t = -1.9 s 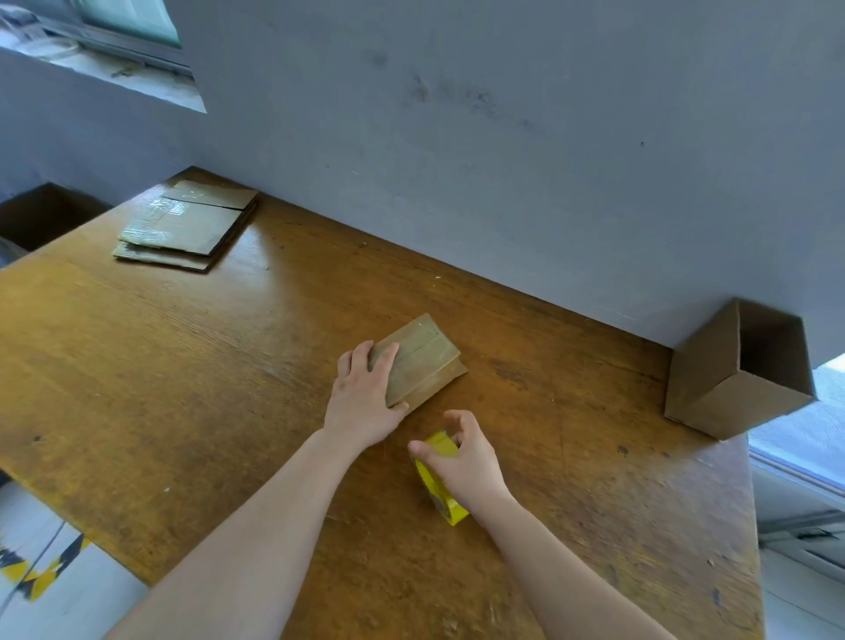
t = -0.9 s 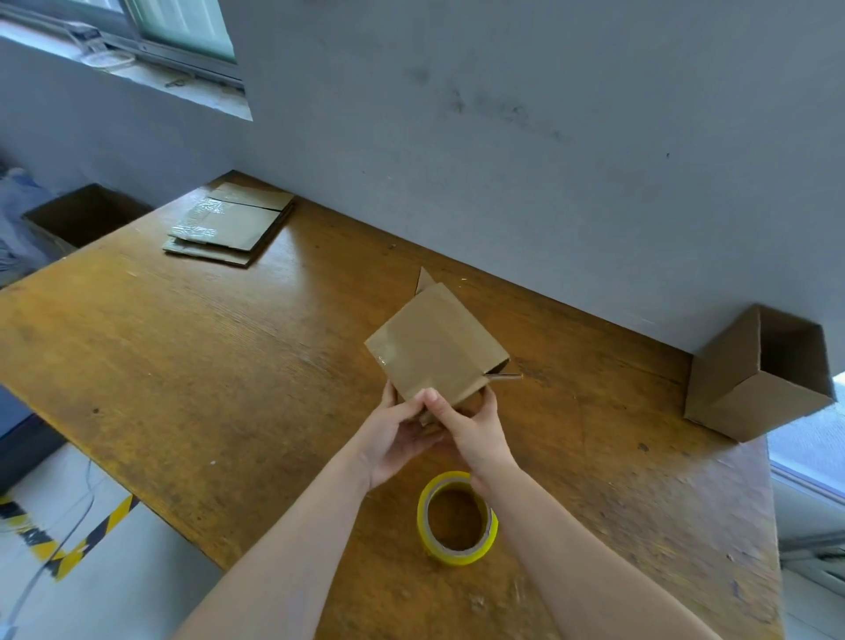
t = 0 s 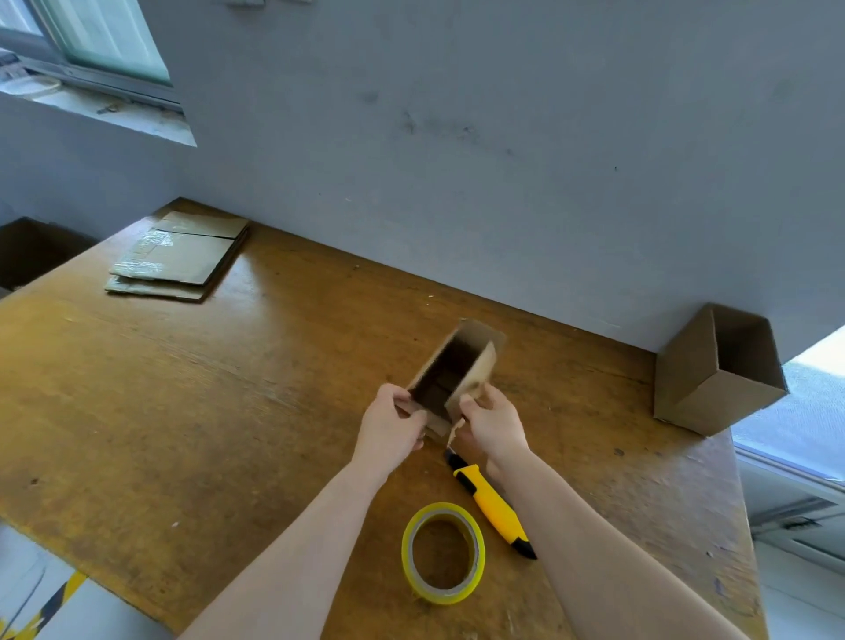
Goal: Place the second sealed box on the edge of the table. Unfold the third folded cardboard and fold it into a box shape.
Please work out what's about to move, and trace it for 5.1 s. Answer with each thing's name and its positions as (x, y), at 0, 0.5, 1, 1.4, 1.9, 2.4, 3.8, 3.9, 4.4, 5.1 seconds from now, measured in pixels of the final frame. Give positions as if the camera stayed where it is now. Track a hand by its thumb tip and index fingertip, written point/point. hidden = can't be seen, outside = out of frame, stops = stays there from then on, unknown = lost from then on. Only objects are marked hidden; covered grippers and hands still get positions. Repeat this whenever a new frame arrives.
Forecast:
small cardboard box: (453, 377) (460, 355) (608, 357) (644, 356) stops
foldable cardboard box with old tape: (181, 249) (181, 249) (181, 249) (181, 249) (181, 249) (181, 249) (181, 249) (181, 249) (165, 241) (148, 257)
left hand: (424, 410)/(417, 395) (448, 366)/(440, 357) (589, 354)/(590, 365) (638, 360)/(628, 353) (598, 383)/(589, 359) (338, 414)/(342, 401) (38, 299)/(49, 292) (56, 292)/(67, 287) (127, 266)/(124, 248) (92, 287)/(105, 271)
right hand: (467, 397)/(485, 377) (499, 374)/(498, 360) (622, 391)/(644, 368) (673, 392)/(688, 372) (664, 415)/(694, 398) (442, 432)/(443, 385) (123, 298)/(145, 279) (130, 291)/(153, 272) (171, 279)/(210, 267) (185, 271)/(195, 274)

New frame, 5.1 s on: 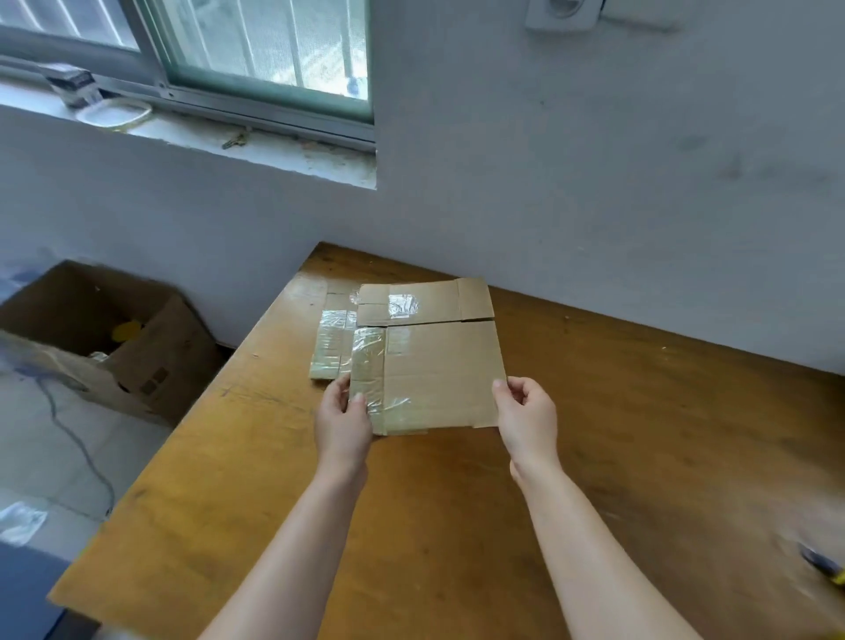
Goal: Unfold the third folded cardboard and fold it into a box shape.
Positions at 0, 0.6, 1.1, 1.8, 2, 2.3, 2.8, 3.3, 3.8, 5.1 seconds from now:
foldable cardboard box with old tape: (426, 356) (529, 459) outside outside outside outside outside outside outside outside
left hand: (358, 399)/(357, 374) (463, 576)/(461, 528) outside outside outside outside outside outside outside outside
right hand: (501, 377)/(500, 375) (686, 593)/(679, 580) outside outside unknown

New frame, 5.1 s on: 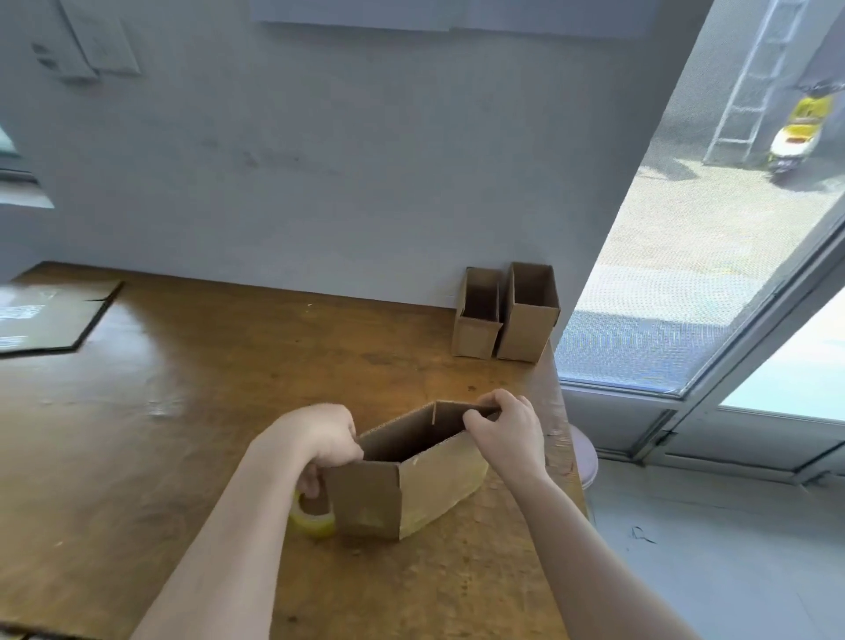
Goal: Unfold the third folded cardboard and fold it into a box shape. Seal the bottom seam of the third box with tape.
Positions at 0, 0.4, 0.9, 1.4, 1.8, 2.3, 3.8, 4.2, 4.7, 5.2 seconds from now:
yellow tape roll: (312, 513) (312, 513) (312, 513) (312, 513) (312, 513) (312, 513) (324, 443) (406, 386) (427, 385) (433, 384)
foldable cardboard box with old tape: (407, 468) (410, 468) (429, 443) (438, 429) (437, 445) (434, 448) (424, 460) (427, 465) (430, 475) (428, 468)
left hand: (359, 452)/(350, 454) (390, 381)/(375, 413) (402, 376)/(401, 385) (391, 380)/(400, 370) (411, 417)/(408, 398) (387, 415)/(394, 386) (324, 465)/(322, 452) (393, 406)/(395, 395) (415, 399)/(424, 399) (416, 434)/(431, 407)
right hand: (473, 414)/(473, 405) (450, 415)/(475, 401) (454, 432)/(455, 428) (439, 444)/(463, 448) (439, 462)/(480, 470) (454, 437)/(477, 419) (420, 441)/(420, 429) (422, 442)/(418, 428) (417, 439)/(430, 412) (437, 402)/(443, 418)

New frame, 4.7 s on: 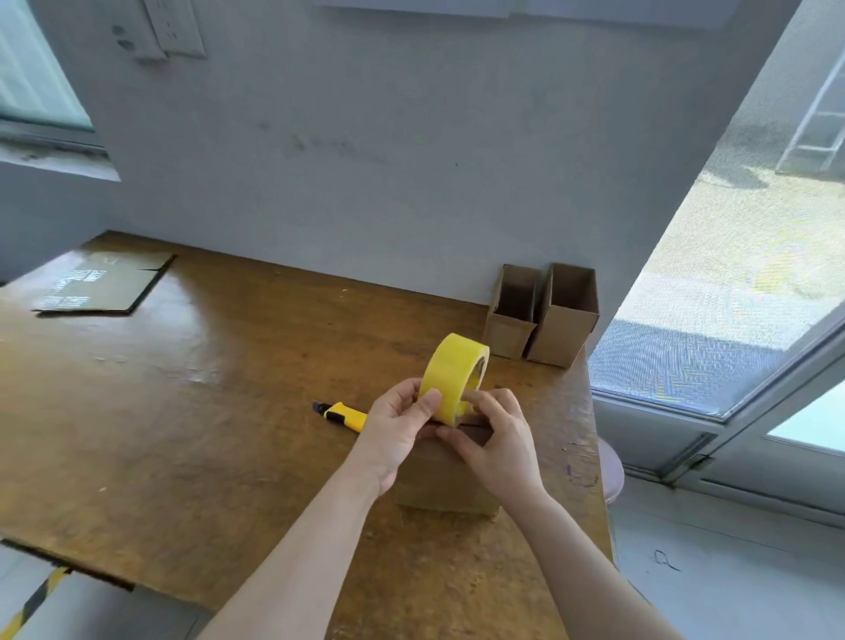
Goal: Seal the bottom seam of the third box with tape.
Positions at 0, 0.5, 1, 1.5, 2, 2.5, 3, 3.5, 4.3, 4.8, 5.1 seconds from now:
yellow tape roll: (454, 379) (462, 376) (429, 378) (434, 382) (430, 370) (440, 378) (435, 379) (435, 392) (465, 407) (458, 407) (452, 401)
left hand: (441, 391)/(449, 393) (438, 427)/(456, 402) (403, 367)/(409, 373) (419, 381)/(436, 365) (425, 393)/(443, 378) (425, 377)/(436, 378) (396, 378)/(407, 387) (397, 390)/(412, 404) (384, 415)/(393, 428) (393, 411)/(397, 418) (403, 415)/(407, 425)
right hand: (439, 431)/(454, 407) (463, 397)/(468, 414) (451, 378)/(460, 403) (465, 371)/(465, 383) (455, 365)/(473, 351) (445, 377)/(466, 367) (424, 387)/(449, 367) (423, 387)/(444, 375) (431, 385)/(459, 383) stops

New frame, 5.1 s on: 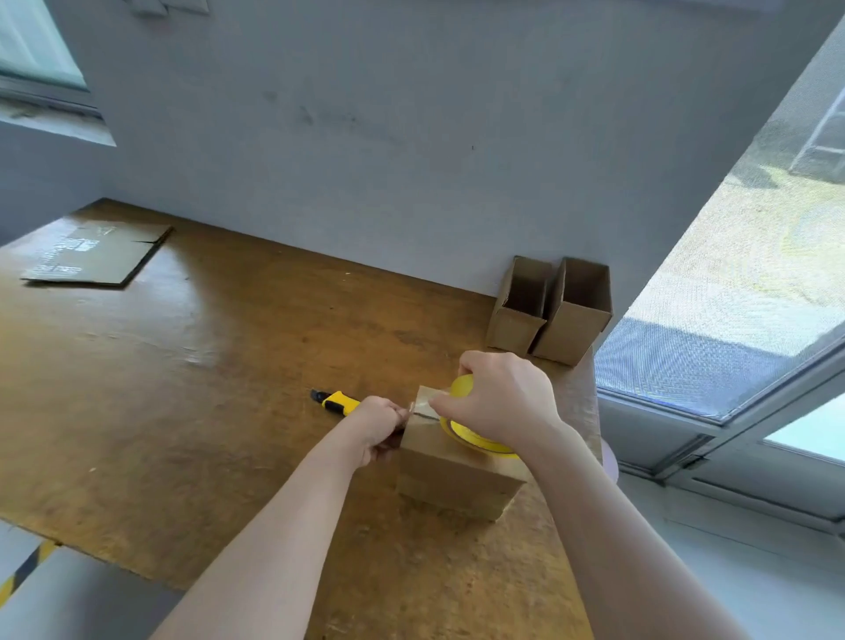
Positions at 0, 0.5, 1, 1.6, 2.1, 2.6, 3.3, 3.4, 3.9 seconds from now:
yellow tape roll: (478, 418) (482, 418) (481, 418) (487, 416) (533, 427) (585, 464) (569, 484) (569, 485) (517, 504)
foldable cardboard box with old tape: (458, 462) (458, 462) (460, 464) (464, 464) (469, 459) (474, 453) (473, 453) (472, 453) (406, 477)
left hand: (406, 410)/(410, 420) (393, 411)/(397, 408) (397, 385)/(407, 377) (415, 388)/(433, 390) (416, 387)/(430, 389) (417, 384)/(431, 387) (445, 392)/(431, 383) (459, 406)/(432, 383) (389, 424)/(375, 396)
right hand: (434, 385)/(463, 380) (435, 384)/(460, 379) (434, 380)/(458, 375) (454, 375)/(495, 400) (502, 395)/(537, 415) (541, 407)/(592, 431) (530, 425)/(580, 453) (530, 425)/(578, 455) (464, 449)/(511, 471)

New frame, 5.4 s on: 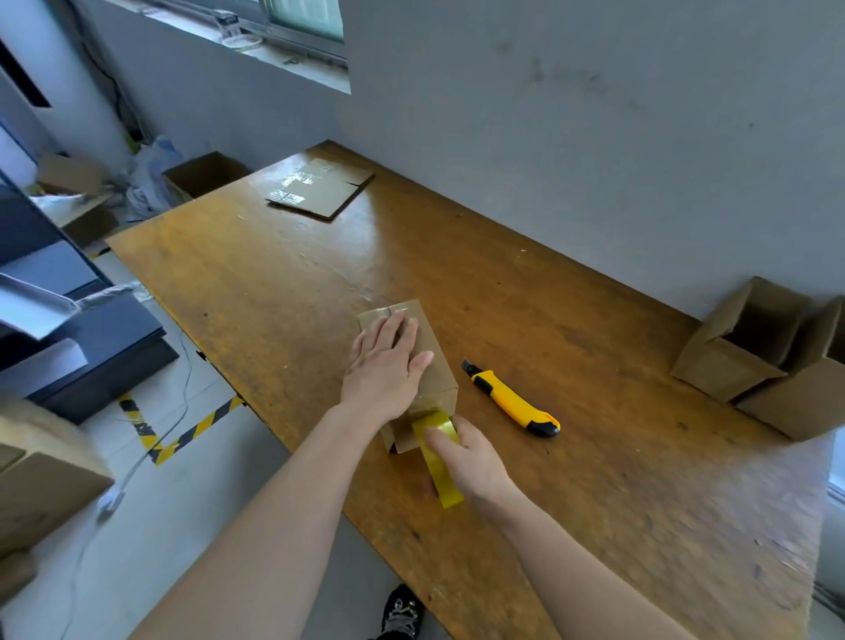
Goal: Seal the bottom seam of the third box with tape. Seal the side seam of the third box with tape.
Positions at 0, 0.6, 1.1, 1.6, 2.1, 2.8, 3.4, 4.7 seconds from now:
yellow tape roll: (441, 459) (440, 474) (443, 464) (439, 460) (427, 456) (420, 453) (414, 452) (406, 442)
yellow and black utility knife: (512, 401) (512, 401) (512, 401) (512, 401) (493, 389) (470, 375) (468, 404) (468, 398)
left hand: (425, 347)/(411, 314) (433, 410)/(419, 322) (436, 400)/(427, 339) (420, 413)/(410, 422) (409, 419)/(418, 411) (414, 407)/(413, 410) (402, 406)/(409, 409) (398, 384)/(406, 390)
right hand: (423, 421)/(426, 422) (418, 416)/(439, 429) (408, 451)/(424, 439) (409, 455)/(416, 437) (503, 420)/(507, 385) (460, 380)/(467, 376) (454, 393)/(461, 388) (475, 388)/(464, 381)

